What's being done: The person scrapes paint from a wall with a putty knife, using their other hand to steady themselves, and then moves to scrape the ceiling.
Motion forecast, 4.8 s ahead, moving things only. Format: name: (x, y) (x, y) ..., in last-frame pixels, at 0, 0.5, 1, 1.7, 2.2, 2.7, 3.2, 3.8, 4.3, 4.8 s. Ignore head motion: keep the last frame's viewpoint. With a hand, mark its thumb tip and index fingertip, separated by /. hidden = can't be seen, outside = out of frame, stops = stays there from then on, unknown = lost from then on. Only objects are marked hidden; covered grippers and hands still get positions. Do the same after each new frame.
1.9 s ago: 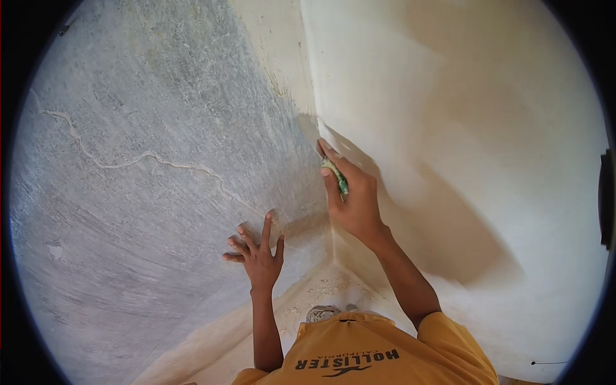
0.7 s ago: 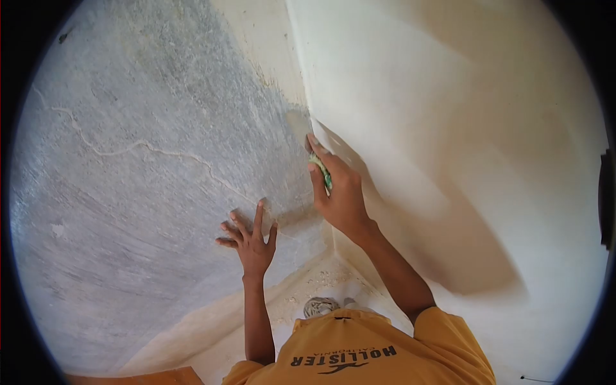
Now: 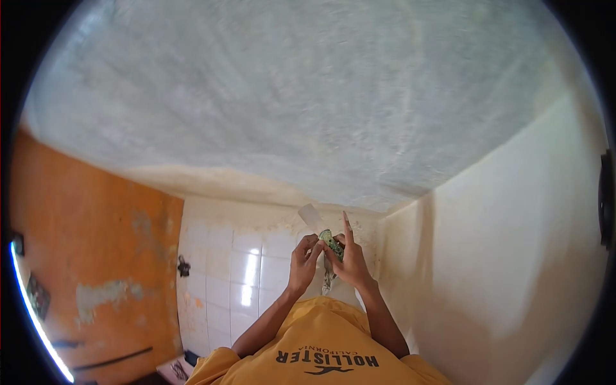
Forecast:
putty knife with green handle: (324, 235) (276, 237) (223, 248) (211, 215) (221, 203) (187, 180) (206, 183) (207, 182) (203, 181) (201, 180)
left hand: (320, 243)/(321, 240) (275, 241)/(277, 241) (221, 253)/(218, 250) (174, 215)/(183, 212) (164, 189)/(171, 185) (156, 177)/(146, 160) (164, 175)/(157, 156) (192, 175)/(183, 155) (199, 171)/(191, 153) (199, 170)/(192, 152)
right hand: (327, 248)/(348, 213) (297, 259)/(303, 224) (225, 262)/(226, 247) (213, 223)/(210, 216) (217, 209)/(225, 198) (185, 182)/(188, 178) (204, 183)/(208, 179) (203, 183)/(211, 177) (201, 181)/(204, 176) (197, 182)/(205, 179)

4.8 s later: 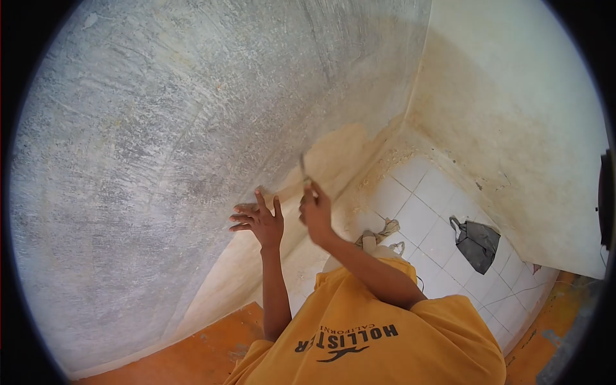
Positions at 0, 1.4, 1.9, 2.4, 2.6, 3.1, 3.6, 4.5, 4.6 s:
putty knife with green handle: (307, 181) (320, 167) (308, 177) (324, 164) (311, 173) (335, 154) (319, 163) (325, 159) (327, 158)
right hand: (309, 183)/(307, 179) (321, 169)/(317, 165) (309, 177)/(306, 176) (323, 165)/(318, 162) (311, 175)/(308, 175) (334, 153)/(332, 151) (315, 166)/(312, 164) (322, 163)/(316, 164) (328, 158)/(321, 158)

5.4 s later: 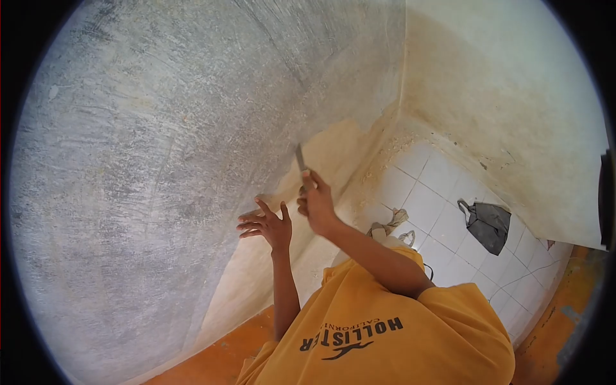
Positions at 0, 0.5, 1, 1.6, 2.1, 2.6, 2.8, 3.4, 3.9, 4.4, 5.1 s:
putty knife with green handle: (303, 170) (327, 156) (300, 172) (307, 166) (311, 164) (317, 158) (304, 168) (304, 170) (304, 171) (312, 166) (302, 178)
right hand: (304, 174)/(300, 178) (327, 147)/(323, 153) (298, 174)/(296, 180) (309, 166)/(307, 172) (310, 167)/(308, 173) (315, 160)/(312, 163) (302, 172)/(300, 173) (305, 173)/(302, 172) (304, 174)/(300, 176) (310, 173)/(307, 173) (302, 181)/(298, 182)

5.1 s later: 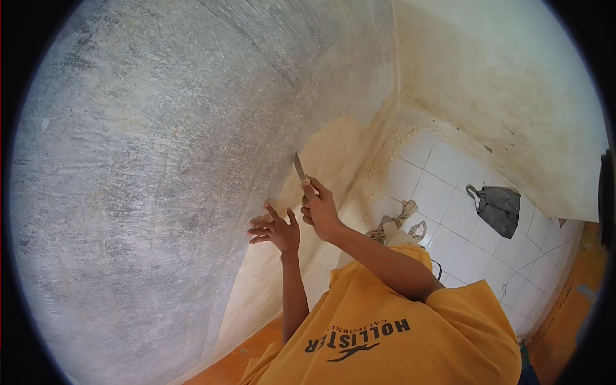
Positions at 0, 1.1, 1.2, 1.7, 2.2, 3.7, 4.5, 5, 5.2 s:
putty knife with green handle: (303, 179) (310, 170) (302, 176) (309, 168) (312, 164) (307, 169) (309, 167) (310, 167) (319, 162)
right hand: (303, 183)/(299, 183) (309, 171)/(305, 175) (303, 178)/(301, 183) (311, 169)/(311, 176) (312, 162)/(311, 168) (309, 170)/(308, 177) (310, 165)/(311, 173) (310, 167)/(312, 174) (319, 159)/(322, 166)

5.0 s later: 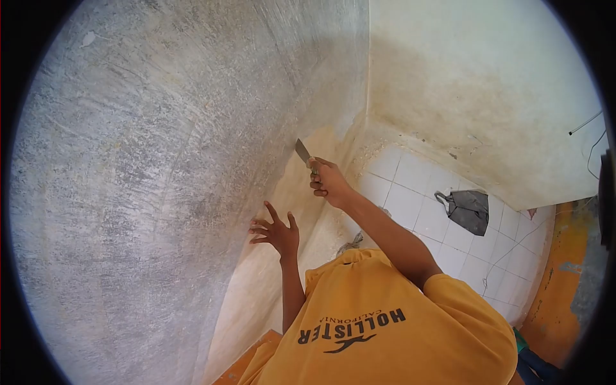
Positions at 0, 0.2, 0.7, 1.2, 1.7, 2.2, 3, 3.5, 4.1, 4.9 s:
putty knife with green handle: (309, 162) (315, 159) (319, 153) (321, 147) (317, 154) (328, 150) (325, 140) (324, 140) (328, 138) (330, 135)
left hand: (289, 212)/(264, 202) (290, 214)/(265, 204) (293, 211)/(267, 201) (293, 210)/(267, 201) (293, 209)/(267, 200) (299, 211)/(275, 198) (310, 167)/(279, 162) (309, 175)/(282, 164) stops
right hand: (309, 162)/(311, 168) (315, 156)/(318, 163) (319, 149)/(320, 155) (321, 145)/(321, 149) (319, 151)/(321, 157) (330, 148)/(326, 151) (326, 138)/(323, 139) stops

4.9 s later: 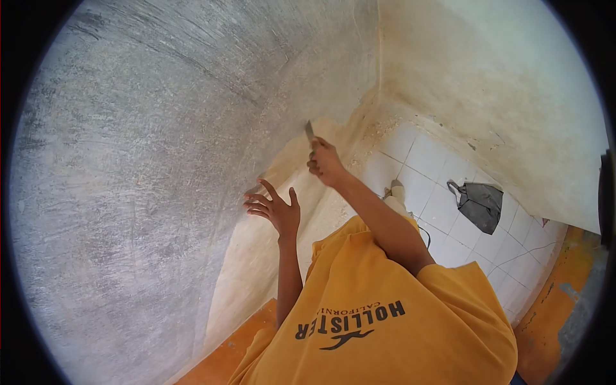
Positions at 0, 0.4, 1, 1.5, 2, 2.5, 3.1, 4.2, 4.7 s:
putty knife with green handle: (313, 141) (312, 145) (311, 144) (311, 144) (311, 145) (315, 141) (316, 141) (323, 138) (324, 135)
right hand: (311, 141)/(306, 141) (313, 142)/(311, 145) (311, 143)/(309, 146) (311, 142)/(307, 146) (312, 142)/(311, 149) (315, 139)/(310, 143) (315, 138)/(309, 138) (322, 135)/(318, 138) (324, 130)/(320, 135)

